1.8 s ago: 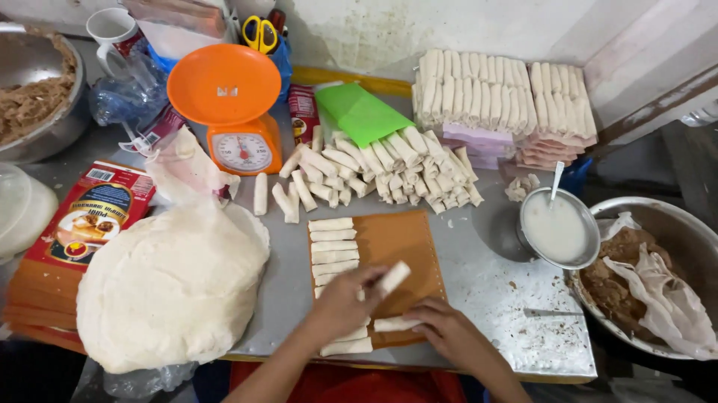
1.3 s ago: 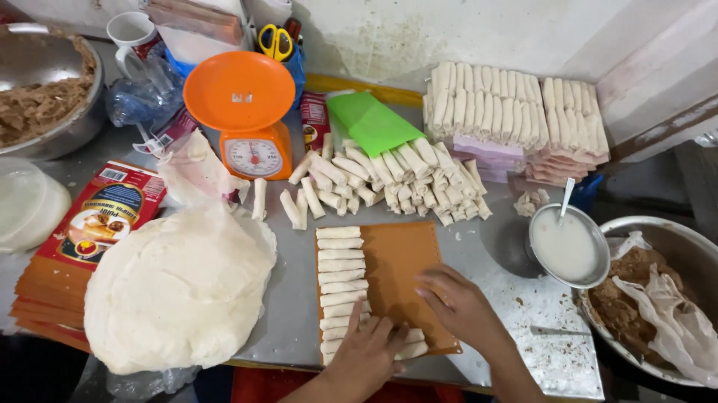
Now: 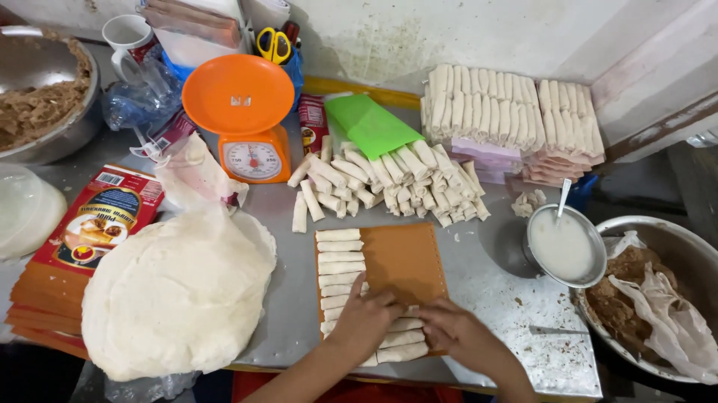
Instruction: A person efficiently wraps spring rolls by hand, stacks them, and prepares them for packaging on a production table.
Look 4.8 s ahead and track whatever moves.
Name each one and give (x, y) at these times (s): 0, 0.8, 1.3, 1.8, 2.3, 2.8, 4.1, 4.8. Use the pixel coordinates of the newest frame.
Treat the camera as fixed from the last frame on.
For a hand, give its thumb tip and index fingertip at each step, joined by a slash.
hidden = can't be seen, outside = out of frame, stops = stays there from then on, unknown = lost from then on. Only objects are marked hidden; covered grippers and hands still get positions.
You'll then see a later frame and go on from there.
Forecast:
spring roll: (409, 311) (395, 312) stops
spring roll: (300, 213) (302, 204) (402, 272) (399, 287) stops
spring roll: (312, 199) (318, 198) (399, 297) stops
spring roll: hidden hidden hidden (419, 147) (393, 277) stops
spring roll: hidden hidden hidden hidden hidden hidden (442, 256) (395, 255)
left hand: (379, 320)/(404, 309) (300, 221)/(291, 211) (385, 284)/(401, 268) (423, 344)/(398, 281) (422, 340)/(400, 290) (421, 339)/(400, 282) (371, 256)/(381, 250) (367, 262)/(379, 267)
right hand: (425, 325)/(409, 310) (330, 221)/(337, 216) (412, 302)/(399, 293) (415, 181)/(414, 158) (409, 278)/(398, 268) (381, 185)/(400, 164) (462, 264)/(454, 252) (427, 249)/(416, 230)

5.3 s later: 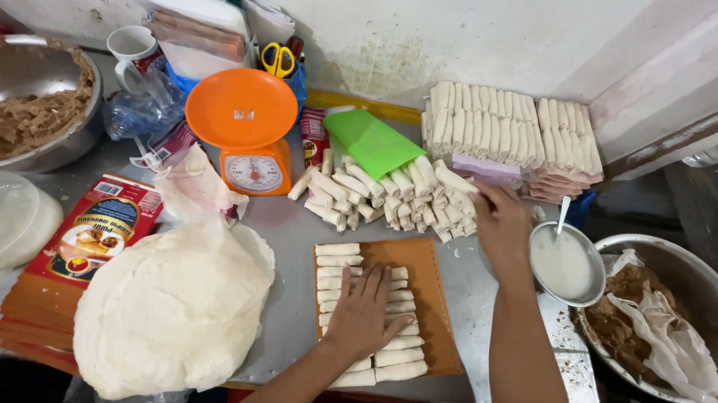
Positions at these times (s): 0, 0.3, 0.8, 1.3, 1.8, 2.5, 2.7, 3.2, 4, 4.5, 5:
spring roll: (455, 180) (391, 260) (385, 267) stops
spring roll: hidden hidden (443, 170) (393, 245) (386, 258) stops
spring roll: hidden hidden hidden hidden (442, 176) (442, 176) (449, 177) (392, 243) (385, 244) stops
left hand: (412, 318)/(389, 268) (410, 316)/(390, 273) (413, 318)/(390, 265) (414, 320)/(393, 268) (413, 298)/(385, 249) (411, 297)/(388, 253) (410, 298)/(388, 253) (412, 298)/(392, 256) (414, 297)/(389, 247) (335, 277)/(314, 240) (374, 291)/(348, 248)
right hand: (470, 200)/(471, 184) (414, 264)/(405, 253) (425, 193)/(437, 176) (419, 242)/(411, 233) (413, 244)/(403, 230) (443, 195)/(448, 178) (461, 188)/(457, 175) (414, 244)/(404, 237) (404, 246)/(391, 231) (416, 254)/(400, 228) (359, 283)/(359, 245)

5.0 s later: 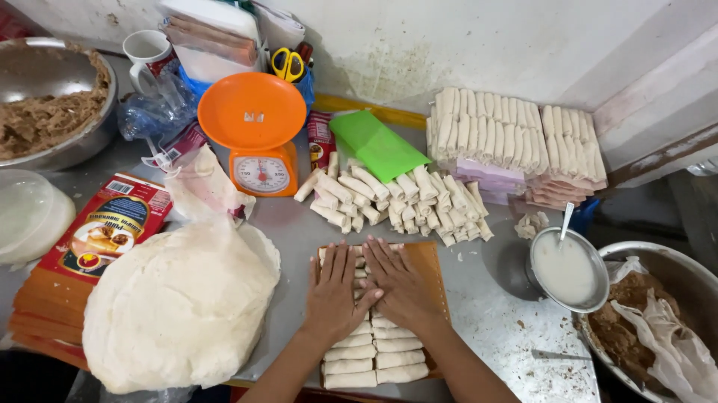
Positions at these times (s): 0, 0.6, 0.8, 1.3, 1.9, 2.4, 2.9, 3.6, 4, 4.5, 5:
left hand: (379, 291)/(353, 249) (323, 310)/(311, 264) (337, 292)/(322, 254) (360, 264)/(360, 260) (362, 272)/(360, 270) (312, 255)/(312, 236) (370, 342)/(368, 339) (390, 401)/(367, 328) (390, 375)/(379, 359) (383, 339)/(376, 334) (382, 313)/(378, 313)
right hand: (364, 284)/(365, 245) (430, 279)/(419, 242) (426, 273)/(418, 243) (385, 286)/(376, 261) (407, 285)/(402, 258) (413, 286)/(406, 260) (418, 323)/(416, 311) (415, 359)/(414, 364) (453, 323)/(450, 319) stops

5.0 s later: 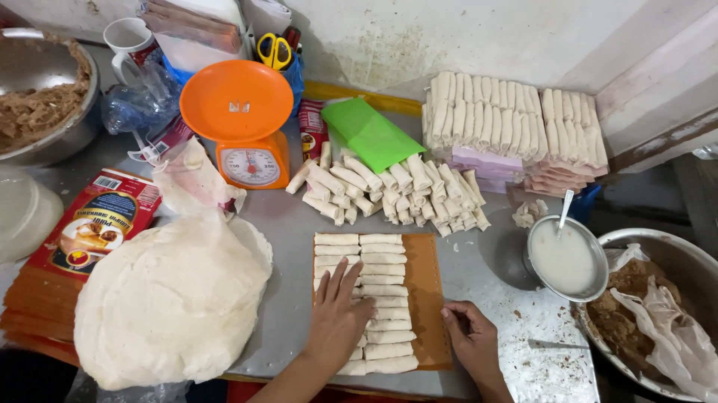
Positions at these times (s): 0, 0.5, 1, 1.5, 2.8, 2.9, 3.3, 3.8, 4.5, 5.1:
spring roll: hidden hidden hidden hidden (345, 358) (345, 358) (323, 360) stops
spring roll: hidden hidden hidden hidden (275, 223) (275, 223) (275, 223) (349, 339) (336, 343) (336, 343)
left hand: (374, 308)/(370, 308) (358, 283)/(359, 292) (357, 261)/(359, 261) (317, 195)/(329, 181) (338, 359)/(350, 345) (341, 368)/(349, 344) (281, 236)/(260, 220) (342, 344)/(353, 326) (269, 232)/(245, 226) (274, 395)/(267, 398)
right hand: (446, 313)/(444, 309) (445, 316)/(443, 312) (444, 311)/(442, 306) (372, 196)/(375, 176) (359, 375)/(362, 368) (359, 375)/(362, 368) (355, 373)/(352, 350) stops

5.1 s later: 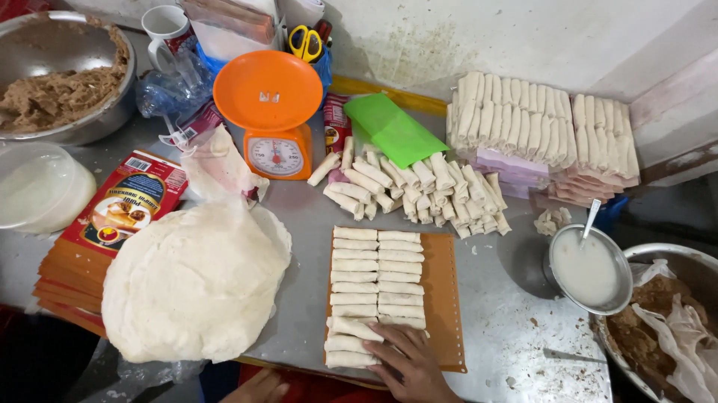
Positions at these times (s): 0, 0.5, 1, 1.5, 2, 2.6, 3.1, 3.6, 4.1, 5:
spring roll: (323, 169) (323, 169) (329, 164) (322, 182) (363, 315) (357, 320) stops
spring roll: hidden hidden hidden hidden (352, 191) (345, 190) (353, 280) (363, 308) (355, 309) (355, 309)
spring roll: (342, 200) (342, 200) (342, 200) (342, 200) (342, 200) (342, 200) (342, 200) (342, 200) (348, 235) (355, 293)
right hand: (368, 363)/(364, 342) (368, 364)/(364, 344) (370, 361)/(366, 341) (371, 362)/(367, 336) (383, 346)/(365, 333) (375, 205)/(363, 193) (379, 280)/(365, 267) (378, 279)/(367, 266) (363, 243)/(357, 231) (367, 198)/(382, 170)

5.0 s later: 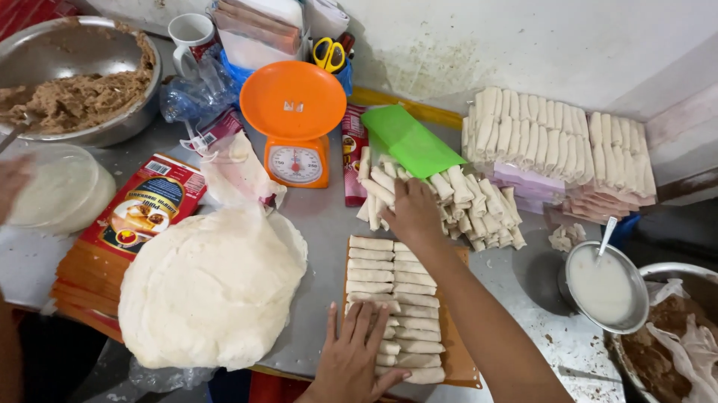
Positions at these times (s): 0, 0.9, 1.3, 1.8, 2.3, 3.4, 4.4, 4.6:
spring roll: (379, 193) (377, 279) hidden hidden hidden (372, 298) hidden hidden
spring roll: hidden (391, 184) (389, 180) (394, 192) (380, 267) (374, 275) hidden hidden
spring roll: hidden hidden hidden hidden (381, 195) (375, 256) hidden hidden
spring roll: hidden hidden hidden hidden (372, 210) (361, 206) (370, 244) (371, 244)
spring roll: hidden hidden hidden hidden (395, 206) (395, 206) (396, 208) (391, 225)
left hand: (412, 372)/(388, 306) (417, 355)/(383, 287) (416, 354)/(387, 289) (418, 348)/(387, 287) (414, 336)/(386, 273) (360, 218)/(359, 202) (417, 308)/(387, 250) (416, 306)/(387, 252)
right hand: (382, 208)/(398, 180) (406, 297)/(379, 277) (385, 206)/(401, 186) (408, 205)/(401, 192) (396, 284)/(383, 272) (403, 264)/(386, 254) (409, 220)/(408, 215) (408, 230)/(402, 221)

